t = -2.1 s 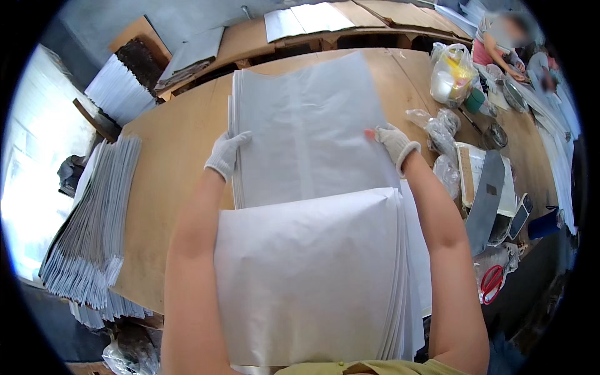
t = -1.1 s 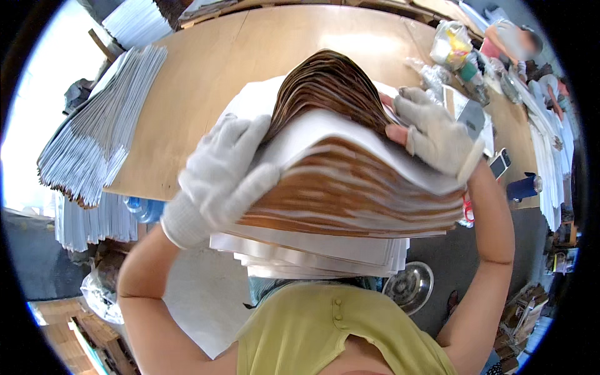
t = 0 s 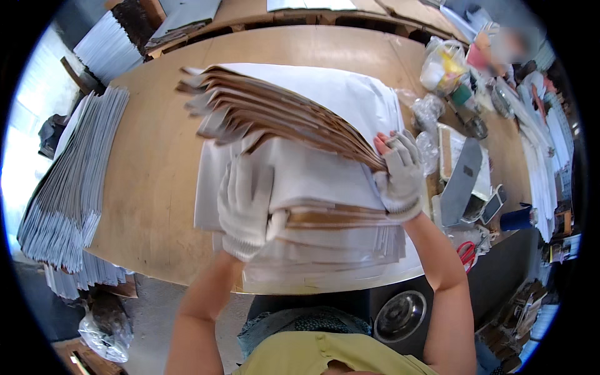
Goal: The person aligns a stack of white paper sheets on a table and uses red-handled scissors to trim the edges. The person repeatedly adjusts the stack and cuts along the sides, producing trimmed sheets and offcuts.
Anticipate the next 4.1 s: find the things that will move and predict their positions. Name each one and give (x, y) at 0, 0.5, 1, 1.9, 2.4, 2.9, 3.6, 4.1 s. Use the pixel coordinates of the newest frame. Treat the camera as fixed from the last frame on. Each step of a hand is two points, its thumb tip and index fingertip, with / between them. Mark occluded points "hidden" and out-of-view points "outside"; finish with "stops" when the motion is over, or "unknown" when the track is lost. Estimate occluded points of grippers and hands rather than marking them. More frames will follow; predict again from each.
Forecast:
stack of white paper sheets with brown lining: (305, 155) (314, 163) (315, 205) (309, 160) (314, 204) (307, 169) (318, 170) (320, 187)
left hand: (284, 204)/(266, 171) (270, 103)/(298, 49) (262, 160)/(263, 154) (268, 135)/(271, 125) (278, 257)/(277, 262) (281, 213)/(283, 211) (227, 111)/(231, 125) (245, 221)/(249, 217)
right hand: (377, 165)/(380, 141) (376, 124)/(377, 120) (388, 190)/(389, 184) (373, 150)/(372, 135) (387, 246)/(391, 234) (379, 197)/(381, 183) (391, 141)/(396, 145) (399, 205)/(407, 190)

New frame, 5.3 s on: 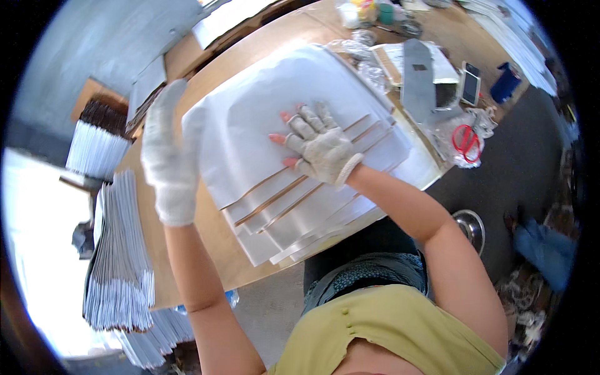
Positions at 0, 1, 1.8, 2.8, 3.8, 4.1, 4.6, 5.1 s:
red-handled scissors: (468, 141) (470, 144) (340, 181) (376, 166) (364, 144) (360, 137) (360, 147) (279, 236)
left hand: (200, 110)/(183, 86) (284, 155)/(275, 123) (299, 155)/(293, 140) (275, 147)/(280, 138) (273, 147)/(275, 138) (272, 147)/(275, 137) (275, 143)/(279, 135) (283, 131)/(284, 125)
right hand: (290, 161)/(279, 135) (468, 143)/(471, 145) (359, 142)/(325, 195) (380, 149)/(365, 179) (361, 124)/(354, 158) (358, 114)/(353, 149) (361, 128)/(354, 157) (286, 229)/(280, 248)

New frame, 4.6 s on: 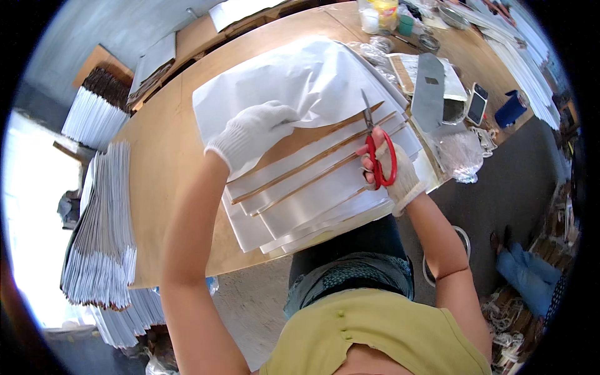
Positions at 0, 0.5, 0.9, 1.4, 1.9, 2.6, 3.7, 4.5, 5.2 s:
red-handled scissors: (374, 142) (288, 217) (265, 215) (356, 178) (357, 167) (307, 216) (351, 177) (269, 215) (359, 187)
left hand: (291, 126)/(294, 120) (301, 115)/(300, 111) (292, 116)/(291, 112) (310, 156)/(306, 138) (317, 147)/(305, 132) (300, 134)/(303, 127) (299, 137)/(294, 124) (293, 130)/(294, 120) (315, 159)/(310, 141)
right hand: (376, 126)/(363, 153) (292, 211)/(278, 232) (267, 202)/(262, 230) (381, 147)/(336, 195) (373, 144)/(341, 190) (314, 210)/(299, 229) (366, 153)/(337, 196) (264, 213)/(267, 235) (380, 161)/(339, 204)

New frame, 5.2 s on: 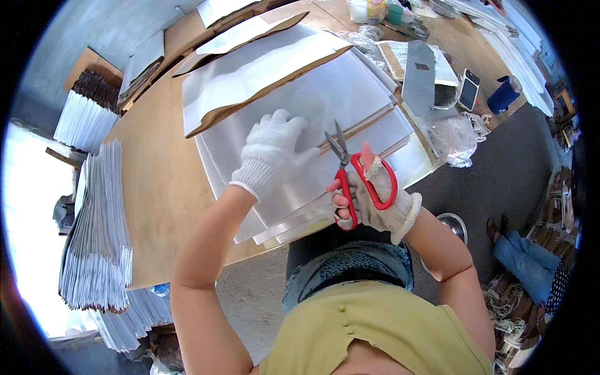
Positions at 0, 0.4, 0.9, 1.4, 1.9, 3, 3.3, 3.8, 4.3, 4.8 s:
red-handled scissors: (352, 171) (391, 147) (283, 221) (346, 186) (368, 178) (288, 226) (275, 218) (355, 166) (391, 138) (287, 212)
left hand: (305, 145)/(299, 127) (297, 140)/(294, 126) (301, 138)/(294, 121) (280, 111)/(277, 100) (301, 133)/(295, 125) (297, 133)/(293, 124) (293, 130)/(288, 120) (306, 139)/(303, 124) (299, 133)/(294, 125) (306, 139)/(298, 121)
right hand: (372, 143)/(331, 189) (398, 135)/(381, 163) (281, 221)/(281, 241) (365, 168)/(323, 207) (373, 159)/(356, 190) (281, 222)/(280, 246) (271, 213)/(275, 236) (375, 140)/(335, 185) (390, 127)/(381, 154) (281, 219)/(284, 229)

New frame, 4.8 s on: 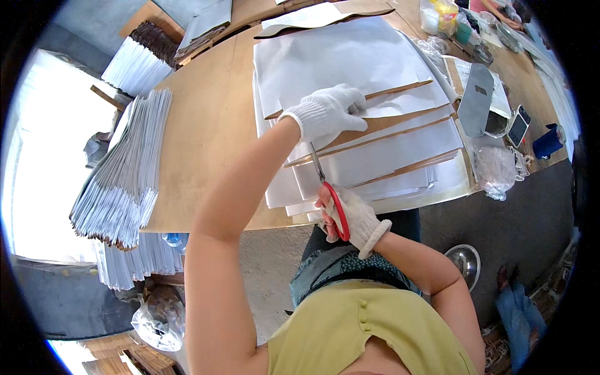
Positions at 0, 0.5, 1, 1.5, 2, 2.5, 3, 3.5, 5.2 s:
red-handled scissors: (327, 190) (332, 194) (398, 166) (422, 170) (321, 197) (402, 169) (438, 153) (321, 193) (416, 163)
left hand: (364, 125)/(359, 107) (350, 99)/(349, 91) (361, 132)/(362, 115) (357, 129)/(357, 118) (354, 119)/(354, 106) (357, 127)/(359, 115) (360, 122)/(359, 114) (362, 120)/(361, 109) (389, 135)/(377, 109)
right hand: (320, 195)/(319, 207) (332, 192)/(328, 212) (421, 150)/(375, 182) (425, 161)/(413, 179) (318, 192)/(315, 218) (428, 148)/(380, 180) (439, 142)/(425, 166) (318, 197)/(314, 214) (439, 148)/(394, 180)

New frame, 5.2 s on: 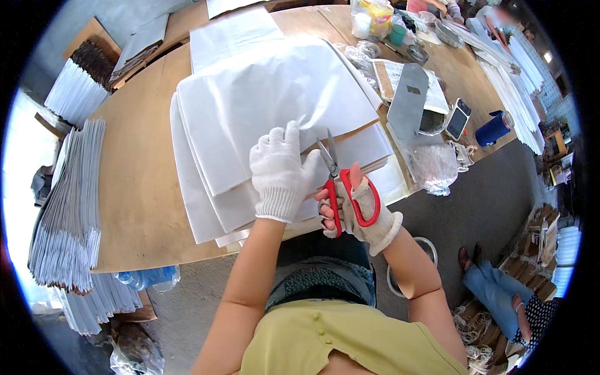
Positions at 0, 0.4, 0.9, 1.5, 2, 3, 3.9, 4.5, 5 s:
stack of white paper sheets with brown lining: (277, 136) (283, 136) (284, 132) (278, 140) (287, 146) (282, 134) (276, 137) (275, 143) (287, 143)
red-handled scissors: (340, 180) (346, 195) (360, 182) (258, 219) (309, 215) (339, 169) (375, 158) (275, 212) (284, 216)
left hand: (310, 153)/(295, 128) (306, 151)/(293, 129) (297, 149)/(295, 137) (296, 136)/(295, 131) (270, 57)/(269, 51) (302, 145)/(293, 126) (286, 129)/(283, 125) (290, 128)/(287, 115) (238, 53)/(238, 48)
right hand: (364, 162)/(319, 200) (358, 185)/(331, 211) (365, 173)/(348, 196) (252, 223)/(254, 241) (315, 207)/(297, 233) (353, 145)/(317, 188) (379, 142)/(364, 172) (271, 206)/(269, 233) (284, 215)/(278, 236)

